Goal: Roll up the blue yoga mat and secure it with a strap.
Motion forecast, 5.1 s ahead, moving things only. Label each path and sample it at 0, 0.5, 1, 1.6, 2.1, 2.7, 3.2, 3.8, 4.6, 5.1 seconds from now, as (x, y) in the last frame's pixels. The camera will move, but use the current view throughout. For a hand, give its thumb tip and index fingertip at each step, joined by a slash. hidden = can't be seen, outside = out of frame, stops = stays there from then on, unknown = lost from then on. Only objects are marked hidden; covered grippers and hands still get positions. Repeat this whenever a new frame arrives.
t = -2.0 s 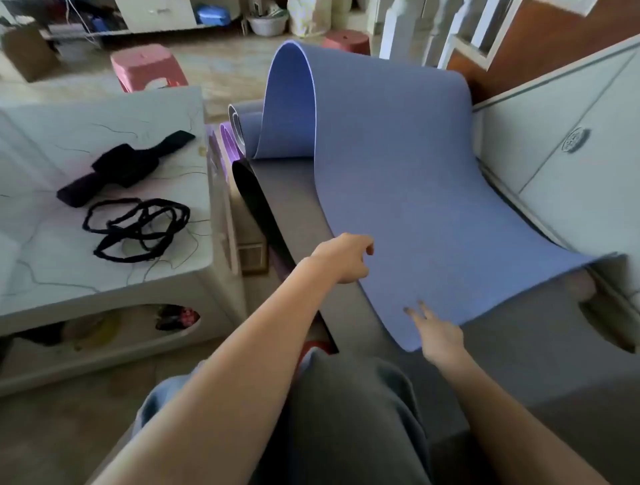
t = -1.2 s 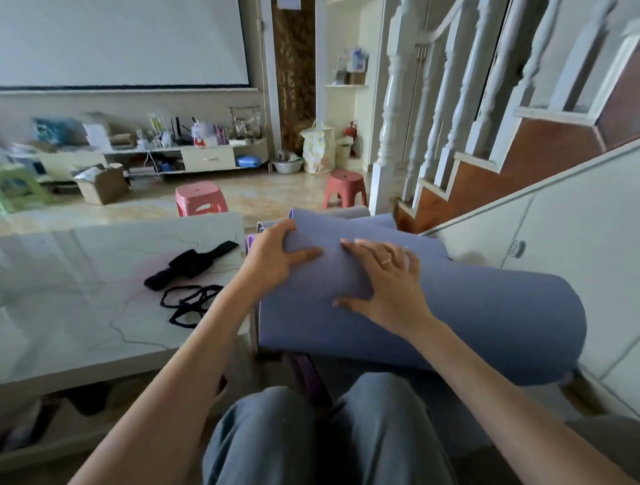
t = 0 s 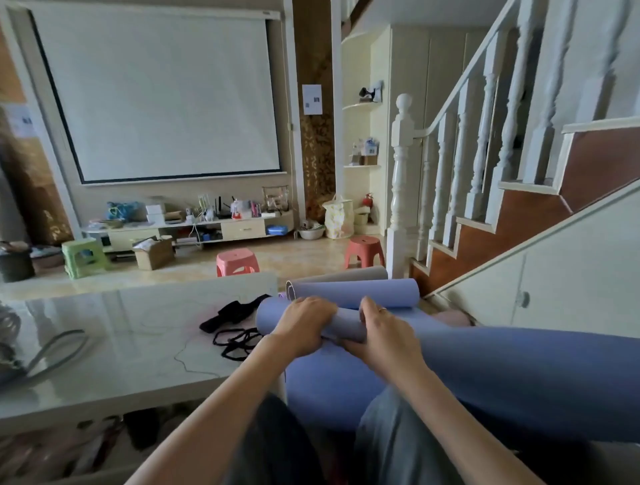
blue yoga mat: (420, 345) (420, 376) (419, 398) (418, 394) (416, 390) (418, 401) (425, 403) (425, 403) (418, 402) (409, 395)
left hand: (325, 329)/(327, 317) (383, 416)/(369, 377) (406, 441)/(373, 409) (384, 404)/(407, 383) (399, 430)/(395, 395) (382, 405)/(398, 380) (383, 409)/(397, 396) (387, 408)/(397, 397) (367, 404)/(383, 403) (358, 407)/(375, 386)
right hand: (333, 332)/(360, 303) (367, 361)/(387, 382) (432, 416)/(443, 435) (434, 410)/(451, 433) (433, 400)/(451, 433) (457, 407)/(469, 441) (520, 423)/(539, 475) (515, 429)/(531, 468) (470, 407)/(472, 423) (447, 394)/(461, 428)

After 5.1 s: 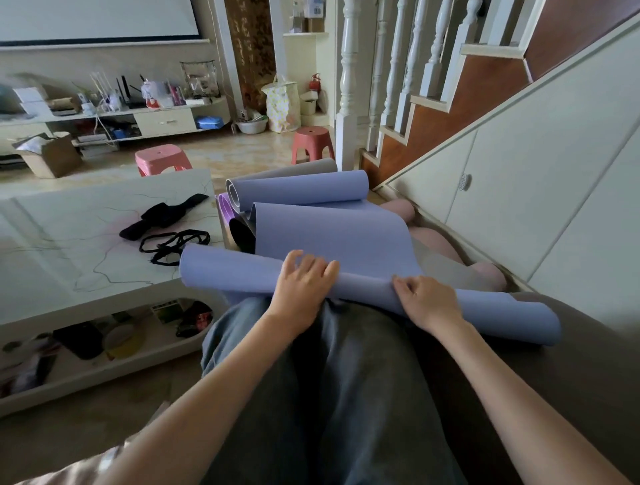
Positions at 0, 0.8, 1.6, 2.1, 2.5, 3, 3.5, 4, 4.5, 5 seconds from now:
blue yoga mat: (355, 278) (361, 277) (352, 282) (351, 284) (345, 283) (341, 281) (339, 281) (344, 278) (351, 274) (352, 271)
left hand: (304, 296)/(320, 273) (324, 294)/(343, 267) (313, 298)/(325, 275) (314, 316)/(320, 295) (310, 266)/(297, 263) (292, 267)/(265, 279) (262, 287)/(244, 295) (304, 304)/(308, 281) (320, 281)/(335, 259) (321, 300)/(328, 279)
right hand: (393, 272)/(403, 300) (407, 321)/(394, 304) (397, 328)/(386, 300) (393, 317)/(384, 289) (390, 317)/(382, 294) (391, 316)/(382, 294) (394, 319)/(381, 293) (396, 312)/(386, 278) (386, 301)/(376, 281) (384, 301)/(383, 279)

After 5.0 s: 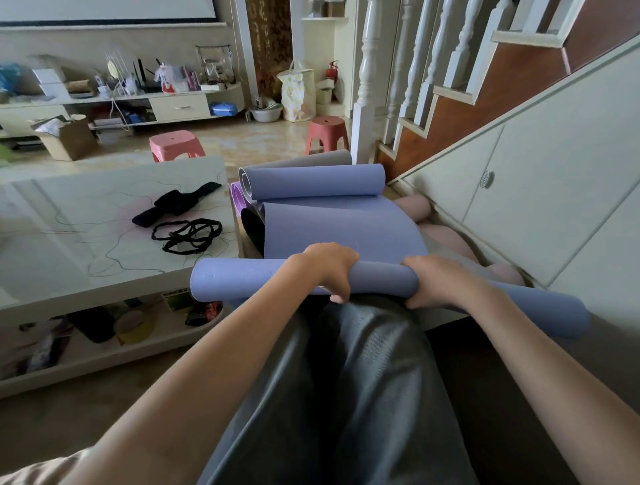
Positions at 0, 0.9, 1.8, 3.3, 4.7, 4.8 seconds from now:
blue yoga mat: (370, 270) (362, 309) (360, 287) (355, 279) stops
left hand: (337, 299)/(344, 277) (345, 355)/(330, 319) (331, 326)/(329, 292) (322, 301)/(327, 273) (333, 310)/(334, 272) (332, 310)/(335, 271)
right hand: (403, 303)/(402, 279) (399, 376)/(385, 326) (396, 329)/(388, 282) (396, 301)/(383, 267) (353, 316)/(372, 271) (352, 319)/(373, 278)

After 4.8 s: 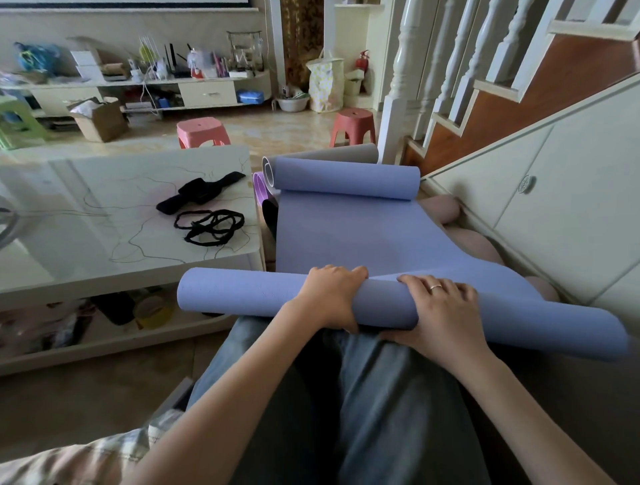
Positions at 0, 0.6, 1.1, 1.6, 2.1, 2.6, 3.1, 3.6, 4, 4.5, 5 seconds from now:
blue yoga mat: (380, 290) (382, 283) (382, 290) (388, 324) (390, 319) (388, 306) (387, 296) (389, 290) (395, 299) (402, 348) (406, 340)
left hand: (357, 320)/(362, 278) (345, 299)/(356, 267) (349, 321)/(354, 280) (375, 381)/(375, 320) (383, 353)/(376, 298) (358, 339)/(364, 288) (367, 324)/(369, 272) (346, 316)/(368, 258) (353, 325)/(367, 287) (367, 386)/(378, 341) (391, 395)/(399, 305)
right hand: (378, 333)/(403, 289) (387, 323)/(399, 273) (383, 321)/(396, 279) (390, 377)/(401, 345) (396, 336)/(409, 315) (405, 307)/(417, 295) (399, 284)/(411, 277) (388, 331)/(402, 271) (393, 339)/(402, 294) (415, 396)/(407, 323) (418, 327)/(412, 291)

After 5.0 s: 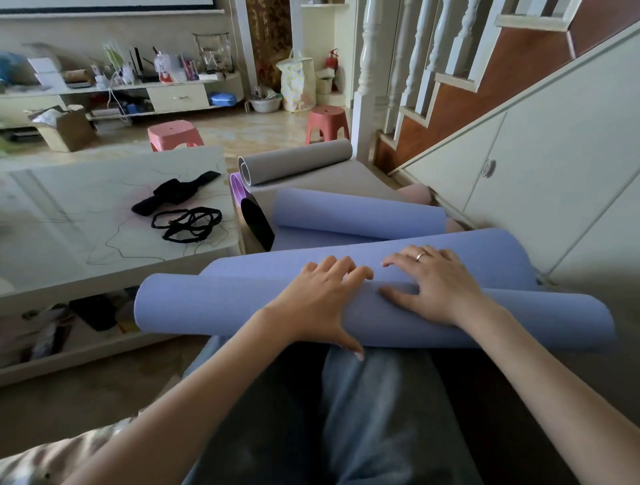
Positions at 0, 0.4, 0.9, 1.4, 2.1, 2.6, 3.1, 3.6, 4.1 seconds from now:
blue yoga mat: (375, 305) (375, 289) (369, 266) (369, 254) (379, 287) (375, 279) (377, 267) (387, 258) (387, 303)
left hand: (363, 354)/(368, 275) (361, 304)/(364, 270) (346, 298)/(351, 253) (339, 289)/(351, 226) (349, 310)/(359, 282) (349, 303)/(361, 237) (361, 297)/(353, 253) (357, 284)/(351, 230) (360, 322)/(360, 277)
right hand: (382, 290)/(379, 264) (379, 283)/(403, 280) (380, 240)/(393, 255) (373, 223)/(402, 245) (388, 264)/(391, 277) (372, 244)/(367, 257) (360, 254)/(385, 262) (355, 218)/(379, 235) (349, 254)/(358, 258)

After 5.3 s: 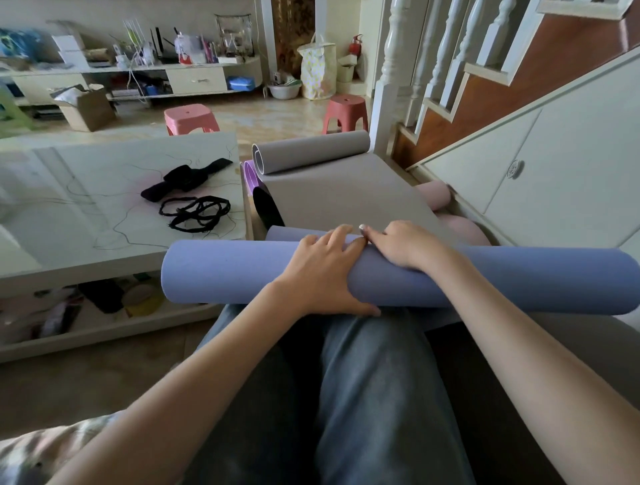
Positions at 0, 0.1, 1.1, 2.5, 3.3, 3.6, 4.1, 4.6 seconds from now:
blue yoga mat: (395, 278) (391, 275) (395, 308) (390, 271) (395, 297) (390, 286) (388, 264) (390, 263)
left hand: (379, 304)/(364, 239) (369, 308)/(361, 241) (384, 307)/(362, 284) (370, 293)/(367, 255) (385, 266)/(352, 266) (371, 240)/(342, 254) (368, 298)/(365, 231) (368, 289)/(349, 252)
right hand: (360, 222)/(380, 239) (360, 219)/(376, 243) (365, 253)/(392, 262) (386, 245)/(416, 264) (398, 235)/(408, 248) (384, 258)/(412, 267) (384, 221)/(396, 225) (395, 292)/(386, 218)

